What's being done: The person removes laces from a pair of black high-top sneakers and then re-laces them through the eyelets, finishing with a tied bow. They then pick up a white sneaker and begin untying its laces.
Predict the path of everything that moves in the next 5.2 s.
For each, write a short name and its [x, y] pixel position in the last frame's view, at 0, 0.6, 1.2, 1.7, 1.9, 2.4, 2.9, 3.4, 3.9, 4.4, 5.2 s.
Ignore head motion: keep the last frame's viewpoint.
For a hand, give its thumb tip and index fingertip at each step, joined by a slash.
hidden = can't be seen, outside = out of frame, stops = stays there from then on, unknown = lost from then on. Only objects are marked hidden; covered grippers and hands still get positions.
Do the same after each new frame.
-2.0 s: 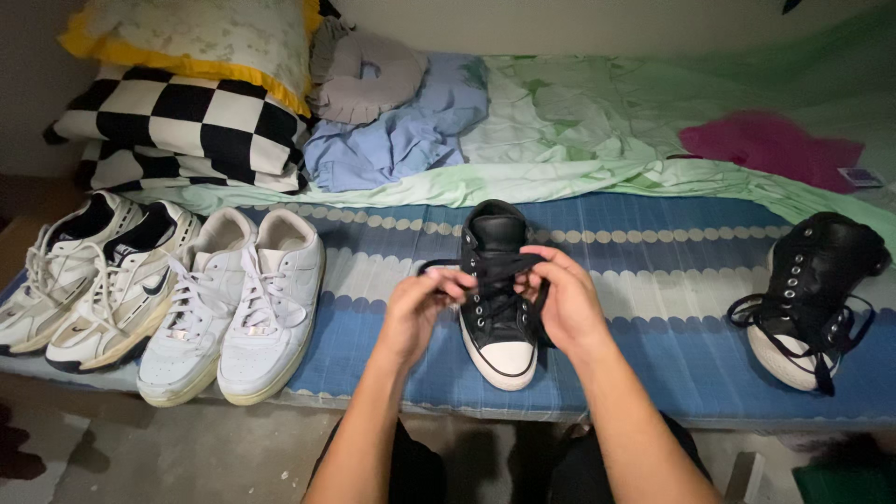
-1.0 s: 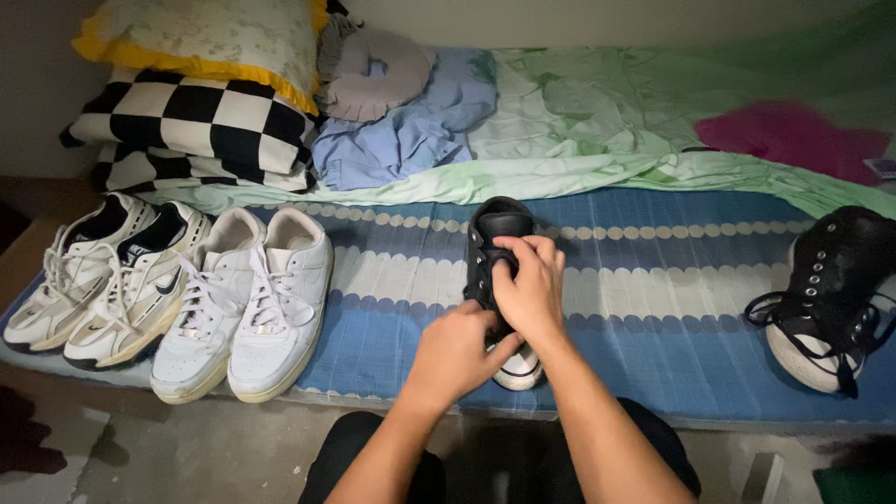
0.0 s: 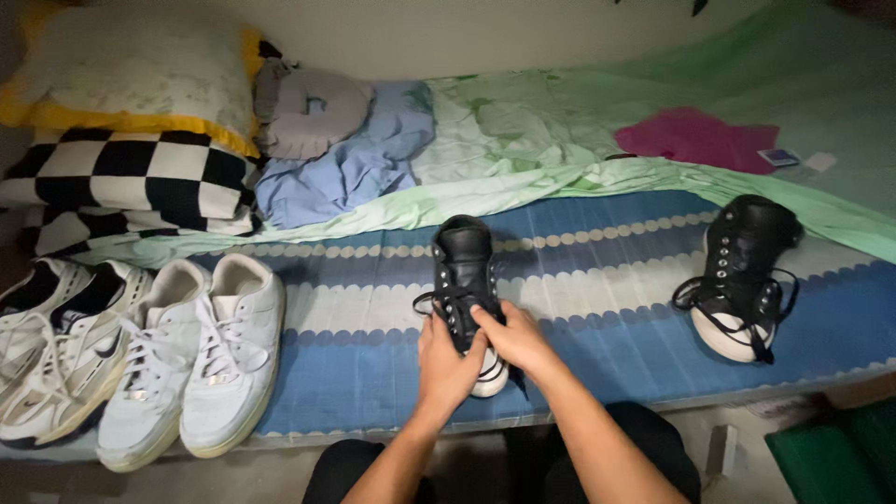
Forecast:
black high-top sneaker: [466, 301] [570, 276] [614, 266] [645, 281] stops
white low-top sneaker: [234, 353] [234, 353] [234, 353] [234, 353] [234, 353] [234, 353] [234, 353] [288, 310] [289, 314] [376, 291] [418, 297]
left hand: [484, 336]/[447, 307] [583, 303]/[559, 275] [617, 293]/[584, 253] [631, 311]/[603, 270] [573, 304]/[557, 294] [375, 307]/[364, 305] [259, 353]/[228, 359] [259, 376]/[243, 382] [270, 370]/[259, 392] [385, 339]/[371, 365] [428, 347]/[407, 370]
right hand: [477, 311]/[487, 314] [583, 272]/[596, 284] [608, 265]/[649, 259] [594, 271]/[637, 247] [541, 276]/[570, 253] [384, 303]/[392, 284] [313, 331]/[325, 306] [290, 335]/[313, 301] [300, 333]/[315, 303] [396, 296]/[404, 276] [433, 307]/[441, 279]

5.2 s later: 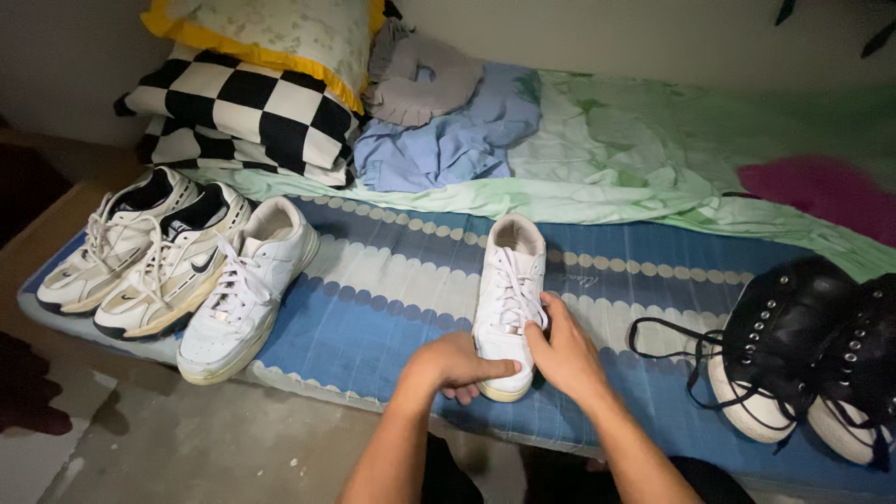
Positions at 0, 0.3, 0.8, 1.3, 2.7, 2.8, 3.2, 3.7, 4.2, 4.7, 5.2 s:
left hand: [519, 368]/[484, 383] [522, 364]/[481, 373] [510, 302]/[498, 281] [508, 297]/[506, 280] [507, 299]/[512, 285] [508, 297]/[512, 285] [501, 303]/[508, 299] [458, 289]/[468, 273] [509, 305]/[516, 280] [475, 279]/[471, 277] [402, 270]/[389, 267]
right hand: [530, 323]/[543, 293] [529, 317]/[538, 287] [531, 303]/[533, 297] [525, 303]/[528, 298] [536, 309]/[528, 295] [539, 311]/[532, 285] [526, 313]/[523, 289] [529, 308]/[540, 308] [545, 300]/[552, 300] [613, 280]/[614, 275] [667, 272]/[674, 271]

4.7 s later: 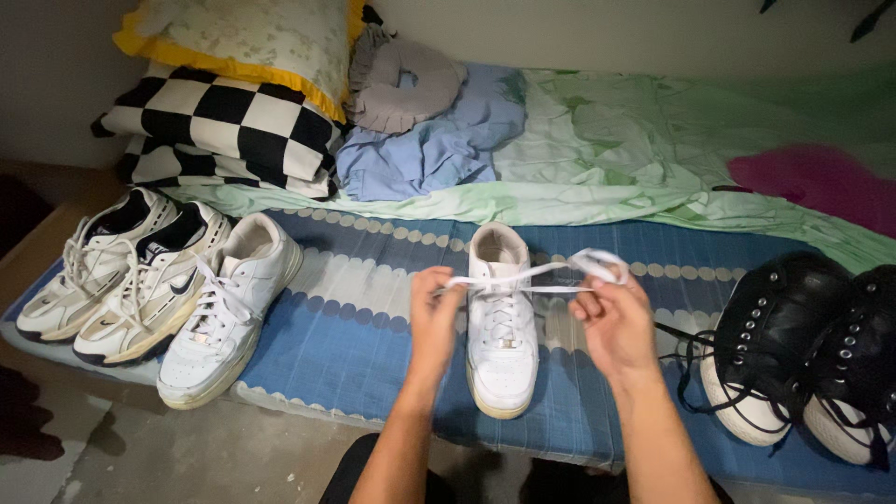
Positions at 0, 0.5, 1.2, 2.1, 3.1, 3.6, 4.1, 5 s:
left hand: [459, 288]/[455, 286] [385, 282]/[372, 279] [475, 298]/[475, 289] [497, 307]/[500, 281] [475, 296]/[479, 295] [463, 296]/[469, 312] [456, 291]/[478, 295] [481, 313]/[475, 308]
right hand: [600, 285]/[600, 280] [656, 275]/[663, 273] [570, 296]/[578, 279] [514, 317]/[512, 285] [523, 316]/[516, 284] [514, 312]/[511, 291] [500, 317]/[506, 311] [482, 359]/[479, 346]

